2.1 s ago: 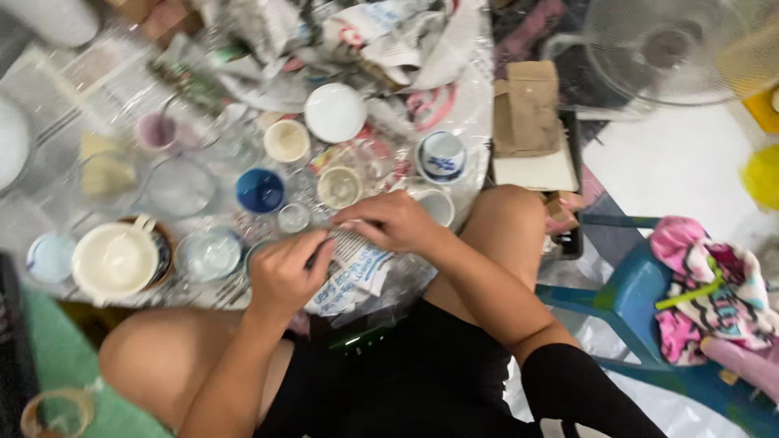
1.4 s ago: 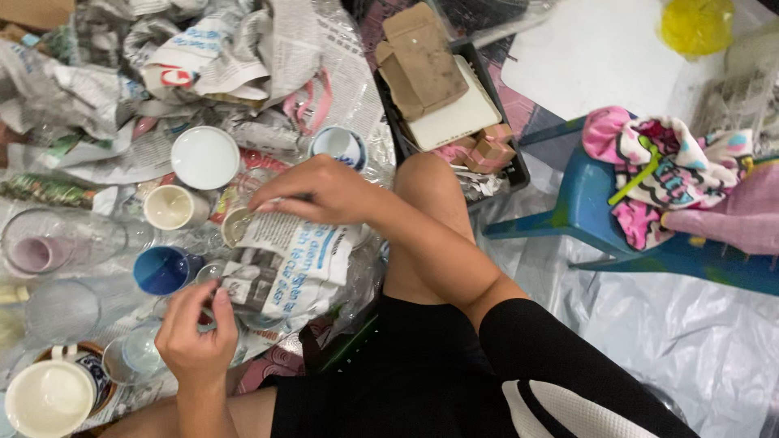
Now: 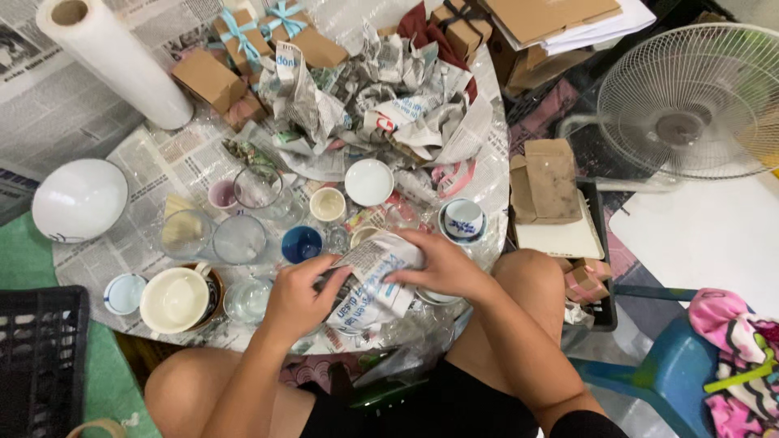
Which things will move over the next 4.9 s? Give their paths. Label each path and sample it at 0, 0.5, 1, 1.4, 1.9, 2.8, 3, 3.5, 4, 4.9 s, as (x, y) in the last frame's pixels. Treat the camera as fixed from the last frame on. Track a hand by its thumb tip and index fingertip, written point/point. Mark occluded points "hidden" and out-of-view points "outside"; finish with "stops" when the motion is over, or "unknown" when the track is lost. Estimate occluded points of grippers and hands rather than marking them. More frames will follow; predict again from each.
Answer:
newspaper piece with blue headline and photo: (372, 282) (364, 250) (371, 279) (367, 264) (358, 278) (376, 276) (371, 299) (361, 254) (367, 273) (365, 283)
left hand: (348, 268)/(343, 260) (331, 253)/(332, 243) (318, 271)/(334, 268) (314, 275)/(334, 262) (339, 270)/(337, 254) (327, 275)/(314, 276) (337, 278)/(330, 264) (342, 262)/(341, 247) (324, 272)/(347, 272) (347, 269)/(344, 260)
right hand: (394, 276)/(388, 236) (393, 250)/(388, 227) (412, 241)/(400, 246) (396, 239)/(394, 223) (382, 266)/(379, 254) (413, 226)/(403, 227) (403, 244)/(390, 247) (380, 258)/(374, 239) (398, 245)/(378, 241) (386, 254)/(384, 248)

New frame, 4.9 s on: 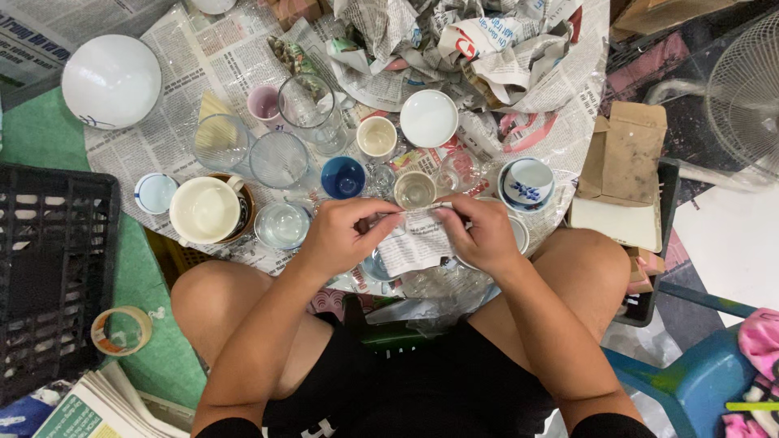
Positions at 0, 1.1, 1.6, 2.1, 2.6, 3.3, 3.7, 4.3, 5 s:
newspaper piece with blue headline and photo: (413, 240) (425, 224) (406, 220) (399, 219) (294, 251) outside hidden hidden hidden
crumpled newspaper wrapper: (481, 133) (481, 133) (481, 133) (481, 133) (481, 133) (481, 133) (481, 133) (481, 133) (465, 130)
left hand: (398, 222)/(397, 212) (393, 222)/(402, 205) (383, 210)/(399, 203) (383, 210)/(385, 200) (252, 247)/(247, 233) outside outside (336, 228)/(343, 212) (396, 233)/(405, 213)
right hand: (438, 214)/(436, 207) (428, 223)/(428, 205) (422, 221)/(418, 203) (417, 212)/(414, 202) (379, 258)/(363, 224) (228, 387)/(189, 367) (233, 378)/(197, 358) (353, 249)/(338, 223) (475, 132)/(474, 115)

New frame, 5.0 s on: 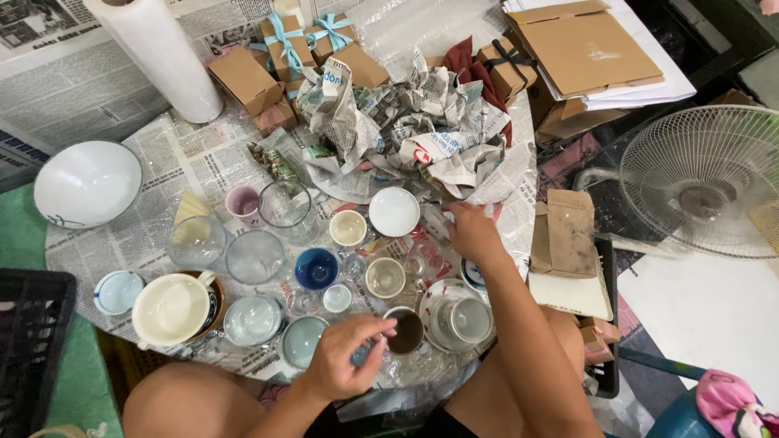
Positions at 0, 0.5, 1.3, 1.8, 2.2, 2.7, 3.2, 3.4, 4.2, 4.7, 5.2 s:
crumpled newspaper wrapper: (438, 224) (440, 222) (439, 220) (331, 316) (344, 342) (352, 315) (351, 315) (348, 319) (292, 333) (284, 315) (344, 346)
small clear glass: hidden hidden hidden hidden hidden hidden hidden hidden hidden (403, 289) (477, 212)
left hand: (381, 341)/(389, 322) (383, 345)/(393, 324) (372, 339)/(378, 317) (329, 317)/(332, 292) (348, 332)/(361, 314) (341, 310)/(348, 285) (310, 305)/(334, 297) (295, 316)/(320, 299) (214, 331)/(242, 290) (193, 324)/(210, 280) (250, 309)/(266, 279)
right hand: (448, 226)/(445, 210) (447, 235)/(454, 213) (451, 244)/(452, 211) (357, 349)/(356, 301) (382, 308)/(372, 294) (367, 313)/(375, 262) (381, 295)/(359, 294) (390, 299)/(367, 298) (361, 345)/(343, 320) (429, 319)/(403, 268) (476, 218)/(491, 200)

